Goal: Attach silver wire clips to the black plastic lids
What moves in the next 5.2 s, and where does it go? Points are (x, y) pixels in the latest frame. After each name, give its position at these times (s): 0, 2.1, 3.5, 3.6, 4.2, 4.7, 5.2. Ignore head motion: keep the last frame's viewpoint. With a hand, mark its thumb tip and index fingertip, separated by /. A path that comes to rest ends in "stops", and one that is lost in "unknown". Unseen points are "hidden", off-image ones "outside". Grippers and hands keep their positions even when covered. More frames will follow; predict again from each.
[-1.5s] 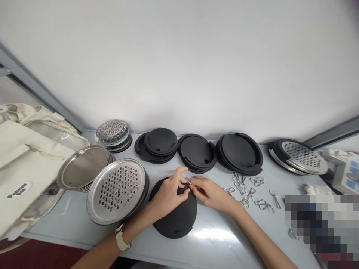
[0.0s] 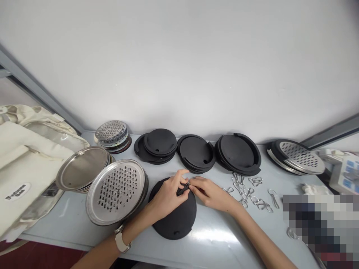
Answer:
silver wire clip: (188, 183) (188, 188) (188, 188) (189, 188) (188, 187) (188, 192) (188, 192)
black plastic lid: (173, 208) (172, 234) (171, 212) (171, 212) (172, 208) (170, 212) (170, 213)
left hand: (186, 191)/(190, 174) (177, 250)/(193, 245) (181, 202)/(182, 185) (181, 203)/(183, 185) (186, 195)/(187, 183) (185, 199)/(190, 190) (185, 199)/(191, 191)
right hand: (191, 186)/(197, 194) (191, 191)/(200, 197) (191, 191)/(199, 199) (191, 190)/(198, 199) (189, 188)/(195, 198) (189, 194)/(197, 203) (188, 194)/(195, 201)

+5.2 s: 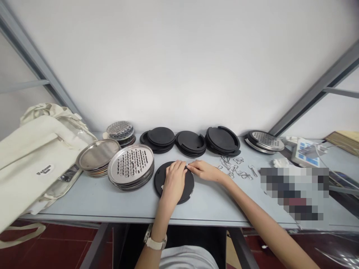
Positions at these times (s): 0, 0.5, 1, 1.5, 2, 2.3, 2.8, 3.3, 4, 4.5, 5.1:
right hand: (187, 167)/(193, 175) (188, 168)/(193, 176) (188, 166)/(194, 173) (190, 168)/(197, 173) (191, 169)/(198, 173) (191, 169)/(198, 173) (192, 171)/(199, 174) (191, 172)/(198, 175) (192, 172)/(199, 175) (193, 174)/(200, 175) (189, 168)/(196, 176)

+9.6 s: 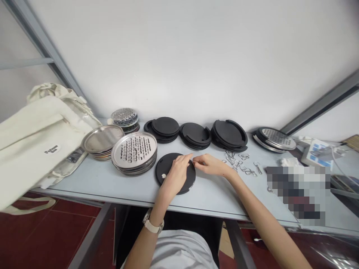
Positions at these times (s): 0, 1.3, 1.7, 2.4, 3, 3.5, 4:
left hand: (188, 164)/(197, 156) (188, 164)/(196, 155) (188, 164)/(196, 155) (188, 164)/(196, 155) (188, 164)/(196, 156) (188, 162)/(194, 158) (185, 160)/(190, 163)
right hand: (196, 165)/(203, 167) (195, 165)/(201, 170) (197, 165)/(205, 167) (193, 163)/(201, 169) stops

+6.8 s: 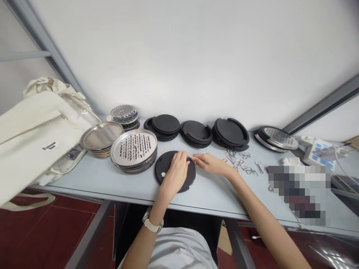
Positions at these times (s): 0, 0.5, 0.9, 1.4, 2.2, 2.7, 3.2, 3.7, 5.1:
left hand: (189, 161)/(192, 161) (189, 161)/(191, 160) (189, 160)/(192, 151) (187, 160)/(192, 153) (187, 159)/(193, 151) stops
right hand: (192, 158)/(199, 167) (190, 155)/(196, 166) (191, 153)/(195, 165) (192, 154)/(197, 163) (194, 157)/(197, 163) (196, 158)/(201, 161) (196, 157)/(202, 161) stops

